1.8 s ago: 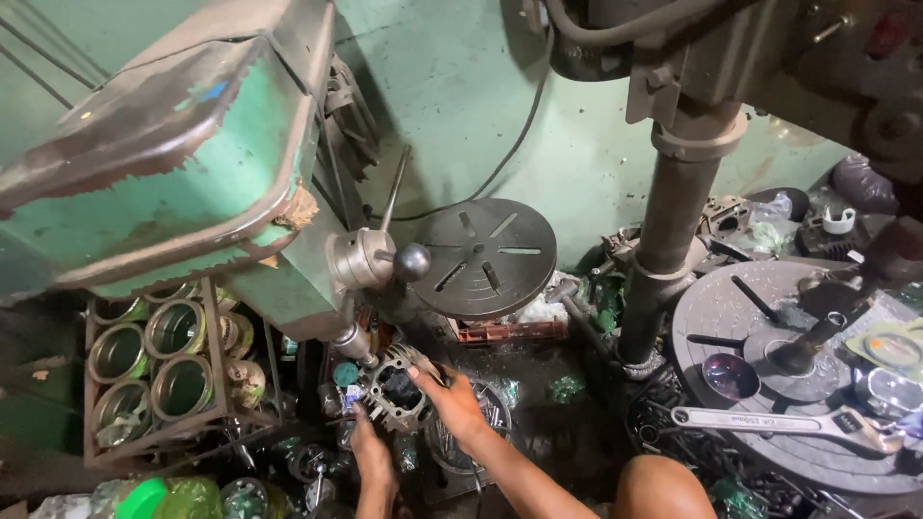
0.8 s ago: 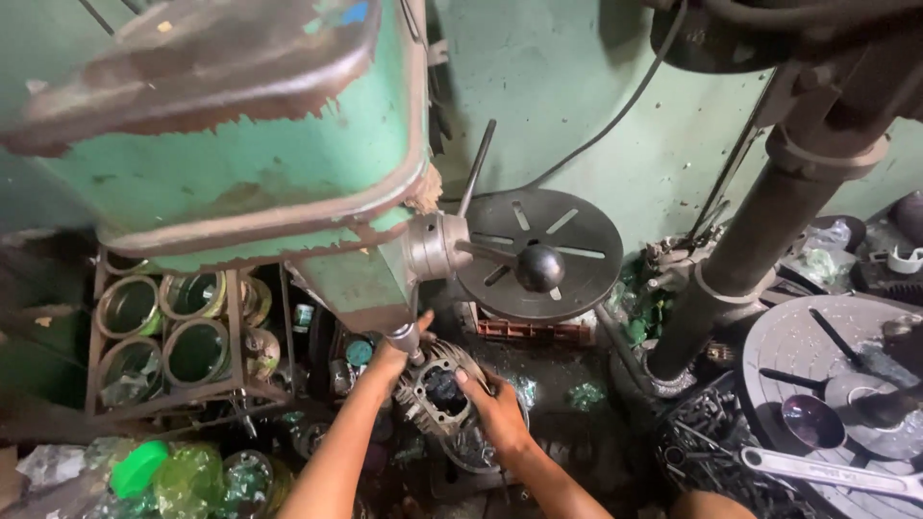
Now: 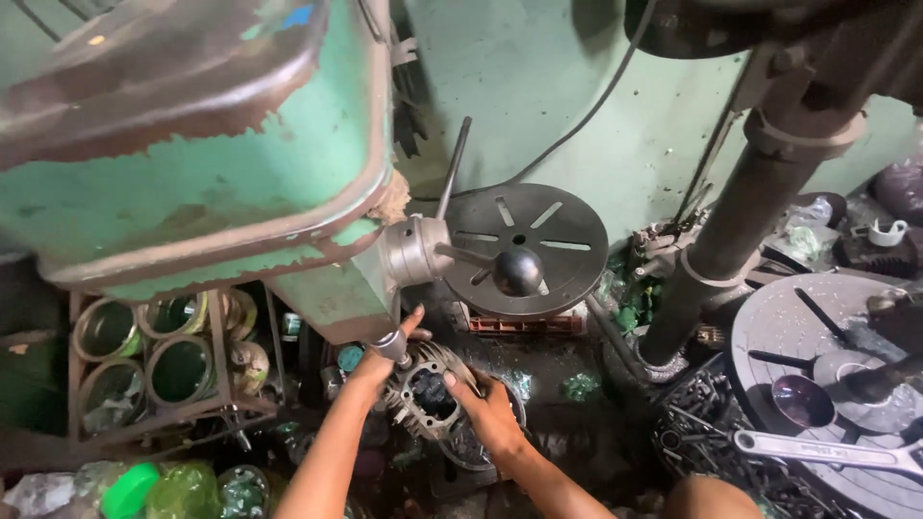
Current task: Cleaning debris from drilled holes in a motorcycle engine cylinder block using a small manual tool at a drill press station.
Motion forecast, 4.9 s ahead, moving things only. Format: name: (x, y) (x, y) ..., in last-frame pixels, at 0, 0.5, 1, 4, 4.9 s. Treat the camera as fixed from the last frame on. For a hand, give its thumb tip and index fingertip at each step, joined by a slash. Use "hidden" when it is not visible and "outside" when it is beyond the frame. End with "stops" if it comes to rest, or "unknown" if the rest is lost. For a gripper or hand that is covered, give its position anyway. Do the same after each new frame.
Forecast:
left hand: (421, 311)/(432, 337) (425, 312)/(431, 320) (431, 318)/(408, 320) (414, 335)/(425, 321) (414, 344)/(424, 323)

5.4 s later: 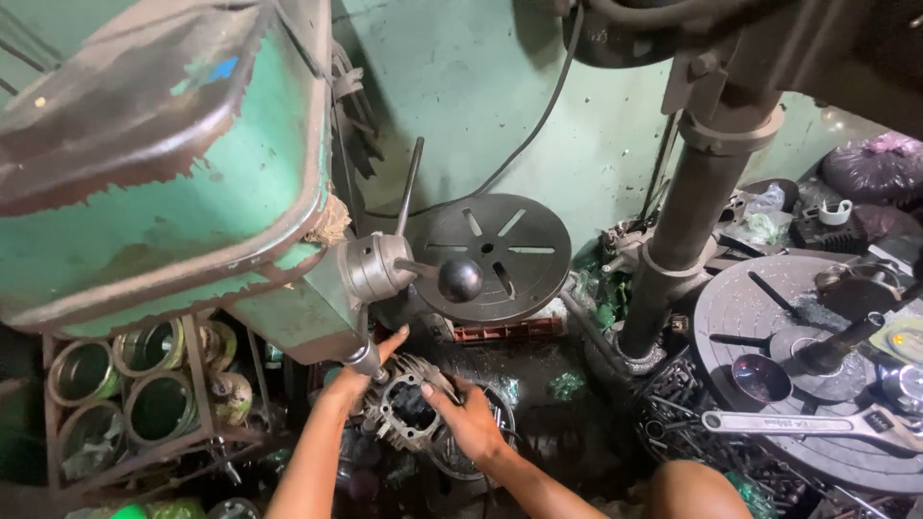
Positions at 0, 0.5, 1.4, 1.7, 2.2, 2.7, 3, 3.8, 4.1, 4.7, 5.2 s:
left hand: (399, 342)/(405, 329) (395, 346)/(403, 333) (395, 338)/(394, 332) (394, 344)/(393, 338) (389, 335)/(373, 353) (379, 340)/(394, 342) (385, 339)/(386, 344) (379, 344)/(399, 343) (380, 350)/(399, 344) (383, 346)/(381, 353) (386, 347)/(389, 345)
right hand: (424, 385)/(458, 380) (427, 386)/(460, 382) (426, 387)/(459, 383) (430, 374)/(459, 367) (439, 366)/(461, 379) (431, 373)/(440, 367) (429, 373)/(450, 370) (431, 376)/(456, 372) (432, 378)/(460, 375) (431, 377)/(450, 372) (432, 377)/(452, 372)

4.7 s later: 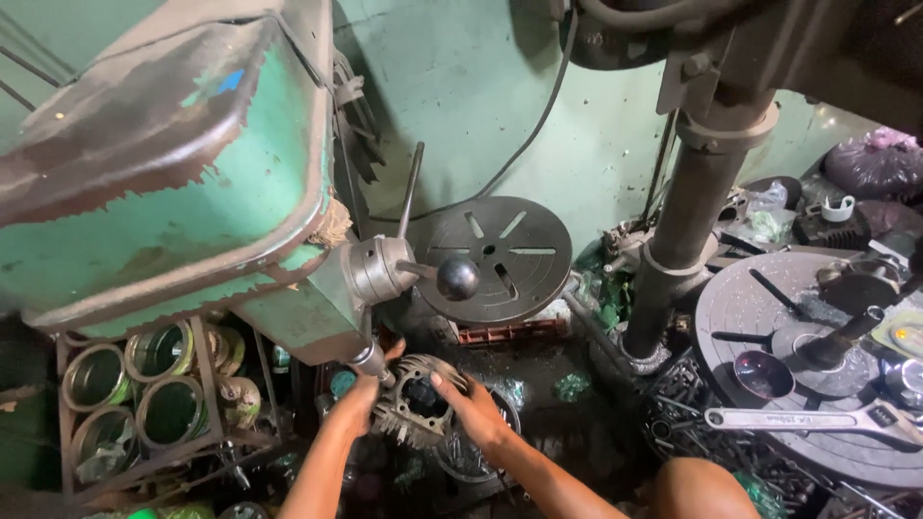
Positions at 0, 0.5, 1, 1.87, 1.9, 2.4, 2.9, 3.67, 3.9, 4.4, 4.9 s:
left hand: (388, 346)/(386, 354) (391, 348)/(394, 346) (391, 362)/(400, 343) (391, 350)/(404, 339) (392, 351)/(405, 340) (391, 354)/(405, 341) (391, 350)/(407, 345) (393, 358)/(405, 342) (390, 350)/(407, 341) (400, 346)/(402, 338) (407, 342)/(389, 340)
right hand: (434, 375)/(454, 371) (435, 375)/(456, 371) (434, 377)/(445, 372) (433, 376)/(435, 371) (434, 377)/(444, 372) (434, 377)/(459, 373) (435, 381)/(444, 376) (433, 380)/(444, 373) (434, 381)/(451, 375) (434, 392)/(456, 383) (432, 393)/(475, 389)

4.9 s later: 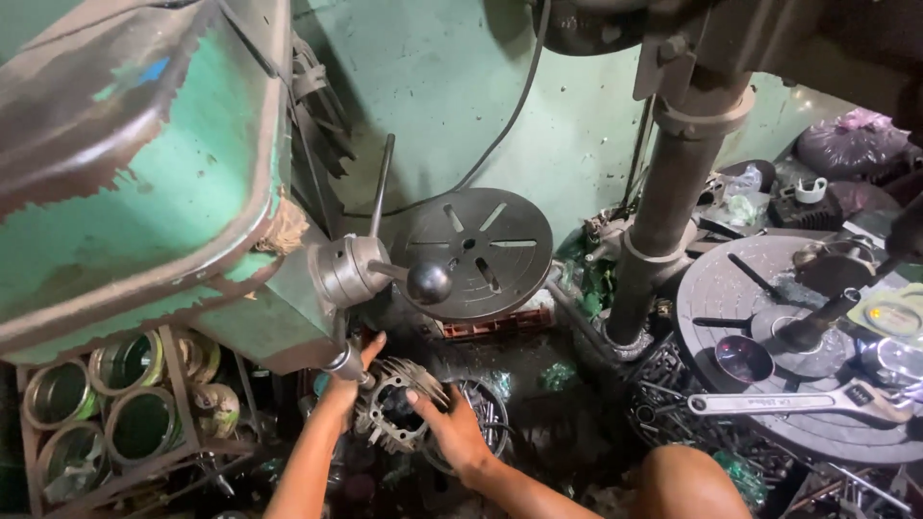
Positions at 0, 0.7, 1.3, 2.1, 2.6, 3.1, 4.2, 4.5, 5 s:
left hand: (384, 339)/(368, 337) (384, 339)/(368, 341) (384, 343)/(372, 336) (377, 356)/(381, 334) (380, 356)/(386, 336) (381, 352)/(386, 335) (380, 349)/(385, 332) (380, 353)/(387, 334) (385, 344)/(386, 333)
right hand: (411, 390)/(455, 383) (408, 391)/(455, 386) (408, 396)/(454, 388) (408, 399)/(457, 393) (408, 400)/(455, 391) (406, 400)/(454, 389) (407, 397)/(448, 385) (408, 398)/(436, 387) (405, 397)/(449, 383)

